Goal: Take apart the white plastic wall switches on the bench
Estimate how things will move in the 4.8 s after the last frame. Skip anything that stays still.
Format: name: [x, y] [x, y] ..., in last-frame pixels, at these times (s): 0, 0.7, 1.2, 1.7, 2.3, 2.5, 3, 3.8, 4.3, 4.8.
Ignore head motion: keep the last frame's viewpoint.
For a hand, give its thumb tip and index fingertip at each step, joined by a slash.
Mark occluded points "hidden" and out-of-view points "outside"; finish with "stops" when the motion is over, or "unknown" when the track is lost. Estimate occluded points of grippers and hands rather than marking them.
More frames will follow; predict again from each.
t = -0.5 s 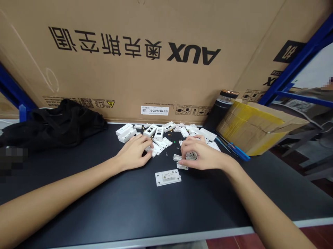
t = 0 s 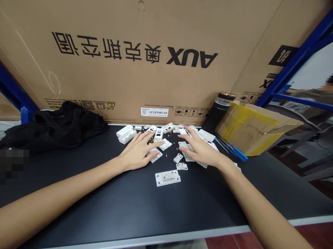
white switch base plate with mechanism: [168, 178] [168, 178] [168, 178] [168, 178] [168, 178] [168, 178] [168, 178] [168, 178] [161, 156] [162, 151]
white switch housing with openings: [158, 134] [161, 134] [159, 131] [170, 131] [170, 151] [166, 158] [158, 164] [193, 150] [191, 146] [194, 134]
left hand: [157, 153]/[163, 143] [161, 138]/[164, 135] [170, 131]/[164, 132] [160, 137]/[169, 129] [162, 162]/[164, 150] [162, 157]/[163, 148] [165, 164]/[169, 160] [171, 186]/[167, 174] [167, 160]/[163, 152] [166, 155]/[168, 145]
right hand: [181, 149]/[178, 138] [181, 149]/[177, 138] [181, 149]/[178, 138] [181, 149]/[177, 137] [175, 158]/[174, 150] [171, 176]/[168, 155] [165, 171]/[162, 162] [189, 156]/[189, 151] [188, 146]/[189, 147] [202, 129]/[198, 131]

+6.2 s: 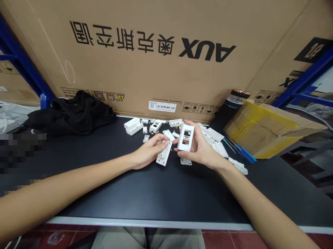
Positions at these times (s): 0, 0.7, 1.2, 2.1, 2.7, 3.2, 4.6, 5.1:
white switch base plate with mechanism: [164, 153] [165, 155] [168, 156] [170, 151] [170, 150] [172, 150] [173, 158] [172, 155]
white switch housing with openings: [186, 138] [190, 133] [189, 135] [193, 136] [187, 141] [192, 137] [186, 137] [183, 141]
left hand: [170, 142]/[168, 142] [172, 143]/[172, 144] [170, 146]/[172, 144] [171, 145]/[168, 144] [170, 150]/[169, 144] [172, 154]/[171, 145] [173, 163]/[171, 149] [171, 160]/[168, 145]
right hand: [178, 153]/[183, 123] [181, 148]/[187, 124] [181, 150]/[188, 125] [189, 137]/[194, 126] [187, 145]/[180, 138] [193, 143]/[186, 135] [186, 140]/[185, 131] [182, 146]/[180, 136]

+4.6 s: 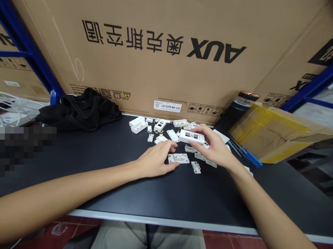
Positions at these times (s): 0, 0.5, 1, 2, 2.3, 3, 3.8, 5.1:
white switch base plate with mechanism: [178, 158] [178, 155] [175, 152] hidden hidden hidden hidden [178, 147]
white switch housing with openings: [192, 138] [188, 141] [178, 149] [178, 148] [178, 148] [178, 147] [179, 145] [179, 143]
left hand: [177, 163]/[176, 149] [176, 160]/[173, 145] [176, 160]/[170, 141] [175, 155]/[180, 139] [175, 156]/[178, 142] [174, 154]/[177, 141] [173, 149]/[176, 139] [172, 143]/[174, 137]
right hand: [191, 141]/[191, 132] [188, 147]/[186, 136] [181, 159]/[180, 152] [176, 158]/[176, 153] [176, 159]/[174, 152] [175, 157]/[175, 151] [175, 153]/[177, 148] [182, 144]/[192, 152]

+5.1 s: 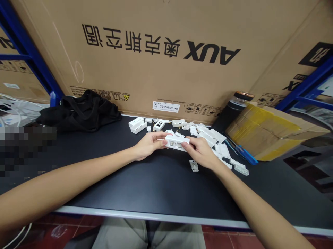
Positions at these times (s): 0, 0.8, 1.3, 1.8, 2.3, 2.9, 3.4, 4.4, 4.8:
white switch base plate with mechanism: [177, 146] [170, 148] [174, 166] stops
white switch housing with openings: [177, 142] [170, 149] [174, 167] stops
flat white switch rocker cover: hidden hidden hidden [161, 143] [161, 143] [161, 143] [161, 144] [177, 151] [176, 155]
left hand: [170, 142]/[173, 137] [168, 137]/[170, 139] [169, 159]/[162, 161] [162, 146]/[157, 150] [146, 140]/[150, 134] [151, 143]/[152, 137] [161, 148]/[159, 147] [172, 150]/[169, 148] [172, 148]/[170, 149]
right hand: [180, 143]/[190, 151] [191, 138]/[196, 146] [199, 149]/[200, 149] [195, 156]/[198, 154] [194, 170]/[193, 159] [191, 163]/[194, 157] [190, 159]/[193, 157] [177, 157]/[177, 153] [176, 160]/[171, 153]

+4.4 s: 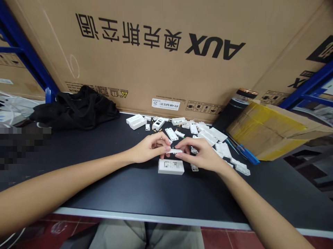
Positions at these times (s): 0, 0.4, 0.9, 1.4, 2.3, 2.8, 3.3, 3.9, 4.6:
white switch housing with openings: [171, 167] [171, 167] [171, 167] [172, 166] [173, 166] [173, 165] [173, 164] [175, 164] [176, 156]
flat white switch rocker cover: [176, 151] [175, 154] [187, 146] [176, 151] [174, 159] [174, 161] [173, 160] [175, 161] [177, 154]
left hand: [171, 149]/[167, 147] [171, 147]/[169, 148] [169, 174]/[173, 155] [171, 161]/[175, 154] [168, 163]/[171, 161] [169, 170]/[170, 164] [167, 171]/[169, 163] [169, 169]/[170, 163] [165, 160]/[171, 159]
right hand: [176, 156]/[176, 152] [175, 159]/[170, 152] [184, 150]/[197, 152] [175, 159]/[180, 155] [183, 163]/[181, 161] [182, 164]/[180, 163] [182, 164]/[179, 166] [179, 164]/[179, 168] [178, 164]/[173, 151]

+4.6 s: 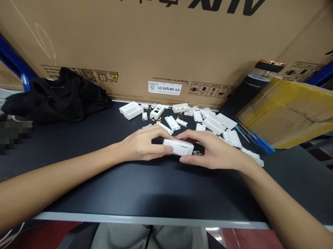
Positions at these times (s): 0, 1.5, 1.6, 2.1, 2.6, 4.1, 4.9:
white switch housing with openings: [178, 147] [177, 138] [178, 139] [179, 140] [175, 141] [157, 123] [170, 122]
flat white switch rocker cover: [179, 146] hidden hidden [179, 141] hidden [157, 121] [171, 122]
left hand: [165, 153]/[172, 152] [174, 144]/[178, 135] [173, 146]/[179, 134] [172, 143]/[178, 132] [174, 150]/[175, 136] [167, 130]/[163, 113] [181, 125]/[172, 109]
right hand: [180, 158]/[174, 142] [176, 144]/[179, 136] [178, 143]/[180, 134] [179, 148]/[176, 134] [178, 149]/[176, 136] [193, 124]/[187, 122] [197, 120]/[189, 118]

